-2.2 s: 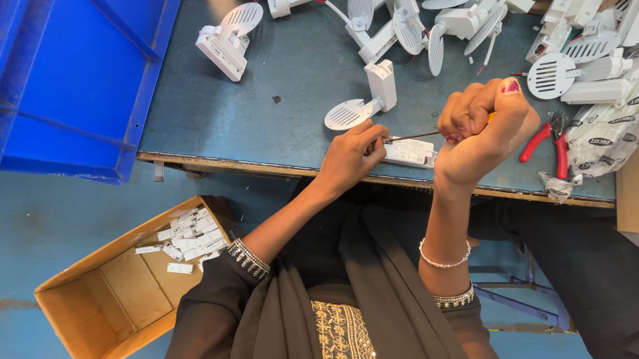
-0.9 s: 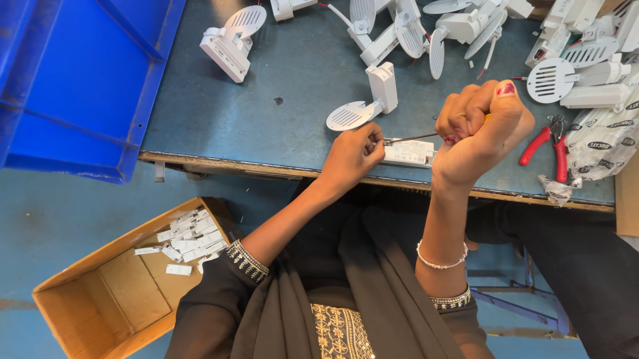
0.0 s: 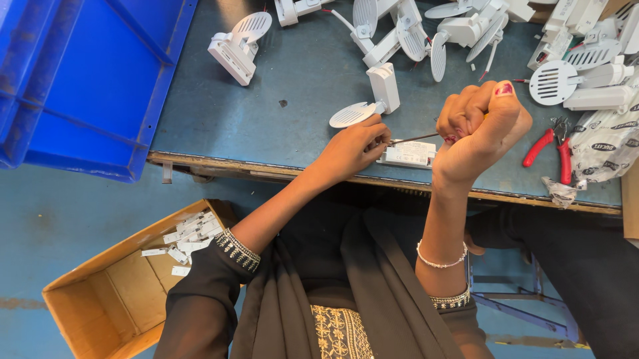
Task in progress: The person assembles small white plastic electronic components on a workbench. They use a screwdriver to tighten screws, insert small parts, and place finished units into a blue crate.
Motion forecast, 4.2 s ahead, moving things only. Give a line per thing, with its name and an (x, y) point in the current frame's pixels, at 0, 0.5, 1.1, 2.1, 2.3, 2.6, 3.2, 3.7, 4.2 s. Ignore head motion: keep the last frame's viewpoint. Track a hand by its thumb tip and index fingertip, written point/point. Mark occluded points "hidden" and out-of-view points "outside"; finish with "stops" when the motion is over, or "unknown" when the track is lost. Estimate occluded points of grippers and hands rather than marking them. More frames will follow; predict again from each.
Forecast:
yellow-handled screwdriver: (449, 132) (449, 132) (454, 135) (513, 158) (507, 136) (489, 119) stops
left hand: (386, 149)/(383, 143) (384, 143)/(382, 141) (382, 145)/(378, 142) (376, 146)/(377, 140) (377, 147)/(378, 140) (375, 147)/(378, 140) (372, 146)/(376, 140) stops
right hand: (510, 87)/(476, 135) (508, 88)/(475, 133) (517, 95)/(489, 135) (575, 179)/(554, 184) (508, 149)/(518, 150) (478, 150)/(469, 141) (477, 151)/(470, 145) (472, 151)/(468, 146) (471, 151)/(467, 146)

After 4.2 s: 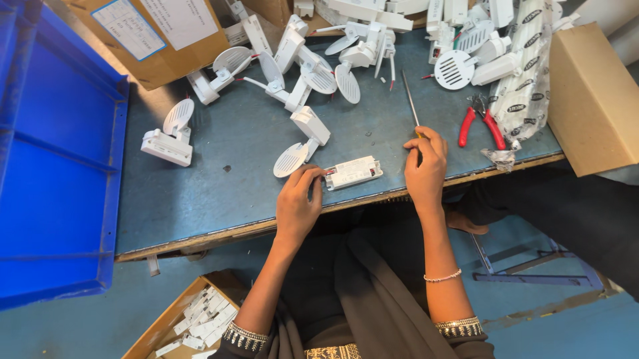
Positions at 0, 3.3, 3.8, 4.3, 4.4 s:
right hand: (414, 149)/(409, 146) (413, 141)/(410, 138) (407, 146)/(404, 143) (406, 147)/(402, 145) (403, 138)/(400, 131)

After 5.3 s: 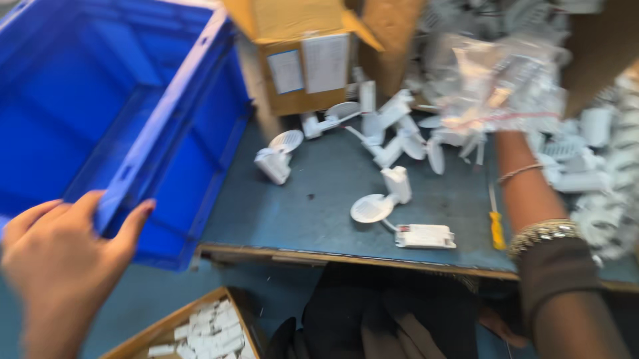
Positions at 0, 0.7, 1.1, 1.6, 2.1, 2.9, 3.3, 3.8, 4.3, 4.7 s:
clear zip bag with red stripe: (499, 82) (485, 85) (518, 101) (496, 111) (490, 131) stops
blue plastic crate: (110, 115) (94, 145) (116, 143) (162, 153) (174, 197) stops
small white terminal cap: hidden hidden hidden hidden hidden (407, 283) (411, 225) (410, 229) stops
left hand: (146, 213)/(107, 207) (232, 190)/(217, 204) (229, 185)/(207, 201) (202, 198)/(189, 202) (246, 270)/(228, 263) (395, 269)/(401, 282) (389, 235)/(392, 221) stops
right hand: (491, 81)/(496, 62) (502, 60)/(504, 49) (508, 74)/(509, 63) (497, 85)/(497, 75) (502, 181)/(495, 171) (412, 292)/(404, 267) (414, 233)/(411, 213) (408, 237)/(404, 219) (408, 236)/(406, 223) (410, 238)/(410, 225)

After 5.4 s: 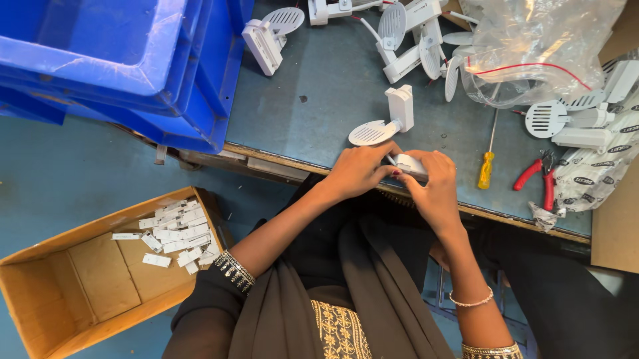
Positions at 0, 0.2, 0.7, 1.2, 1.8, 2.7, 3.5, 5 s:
white track fixture with slotted disc: (387, 122) (388, 122) (388, 124) (389, 125) (438, 132) hidden hidden hidden
white rectangular LED driver: (410, 167) (409, 167) (405, 169) (411, 165) (527, 39) hidden hidden hidden
white track fixture with slotted disc: (397, 48) (397, 48) (397, 48) (397, 48) (397, 48) (397, 48) (389, 55) (336, 112)
left hand: (396, 170)/(397, 155) (394, 169)/(392, 158) (388, 174)/(393, 155) (389, 171)/(389, 154) (402, 40)/(399, 64) outside outside (374, 146)/(371, 138)
right hand: (398, 175)/(410, 156) (397, 174)/(406, 161) (400, 180)/(404, 159) (410, 172)/(413, 157) (458, 151)/(439, 151) (444, 151)/(431, 154) (449, 153)/(434, 156) (603, 56)/(599, 61)

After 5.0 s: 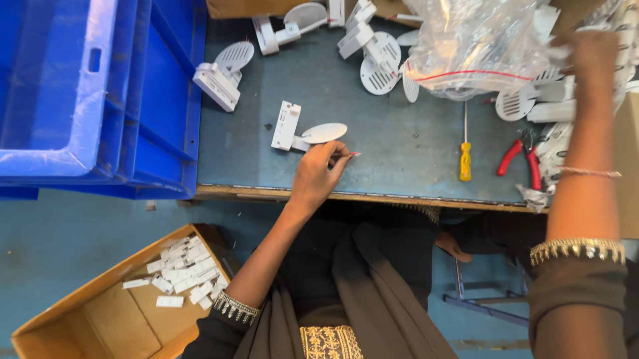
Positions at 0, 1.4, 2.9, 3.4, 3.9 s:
yellow-handled screwdriver: (465, 140) (582, 200) (385, 173) (392, 184) (499, 173)
white track fixture with slotted disc: (305, 133) (314, 131) (313, 133) (313, 134) (318, 134)
left hand: (350, 158)/(344, 151) (352, 169)/(350, 162) (351, 164)/(347, 160) (353, 167)/(353, 158) (365, 173)/(361, 161)
right hand: (557, 28)/(555, 33) (628, 172)/(611, 162) (364, 164)/(363, 163) (381, 164)/(373, 165) (609, 163)/(544, 184)

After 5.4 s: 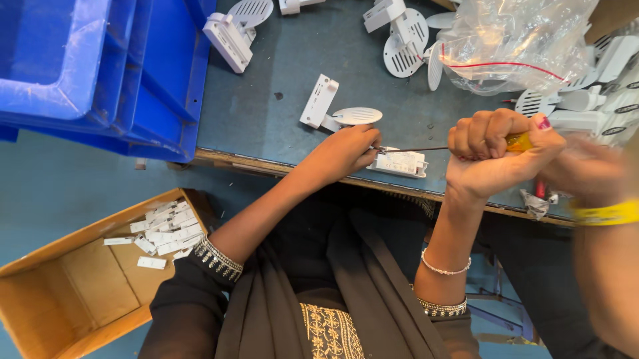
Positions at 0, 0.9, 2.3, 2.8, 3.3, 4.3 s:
yellow-handled screwdriver: (469, 147) (470, 152) (445, 145) (441, 148) (446, 151) (452, 152)
right hand: (548, 116)/(504, 156) (551, 132)/(502, 163) (507, 113)/(472, 154) (499, 120)/(467, 159) (507, 126)/(470, 160) (514, 127)/(475, 162)

